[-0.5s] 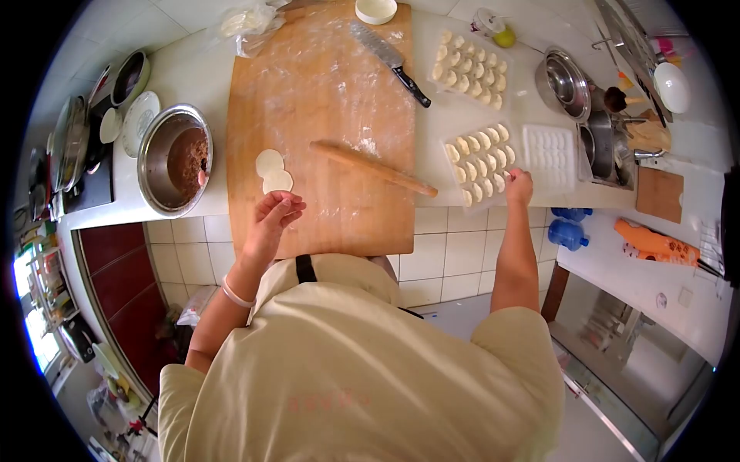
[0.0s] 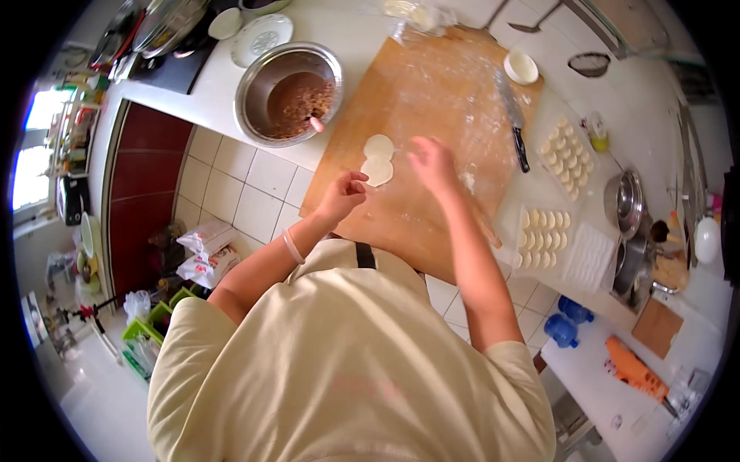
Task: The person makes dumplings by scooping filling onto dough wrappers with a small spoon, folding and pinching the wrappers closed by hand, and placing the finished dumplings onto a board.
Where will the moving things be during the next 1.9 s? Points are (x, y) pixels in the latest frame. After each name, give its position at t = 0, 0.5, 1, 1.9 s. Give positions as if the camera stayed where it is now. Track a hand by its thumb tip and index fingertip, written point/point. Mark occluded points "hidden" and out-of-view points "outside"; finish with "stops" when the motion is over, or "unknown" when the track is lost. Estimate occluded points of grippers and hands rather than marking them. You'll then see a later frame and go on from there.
round dough wrapper: (379, 148) (375, 152) (321, 128) (242, 105)
small spoon with pink handle: (314, 121) (314, 121) (314, 121) (313, 91)
left hand: (364, 196)/(365, 182) (366, 211)/(374, 189) (323, 161)/(338, 147) (236, 96)/(249, 90)
right hand: (413, 154)/(415, 141) (384, 144)/(388, 140) (326, 111)/(326, 110) (300, 84)/(314, 88)

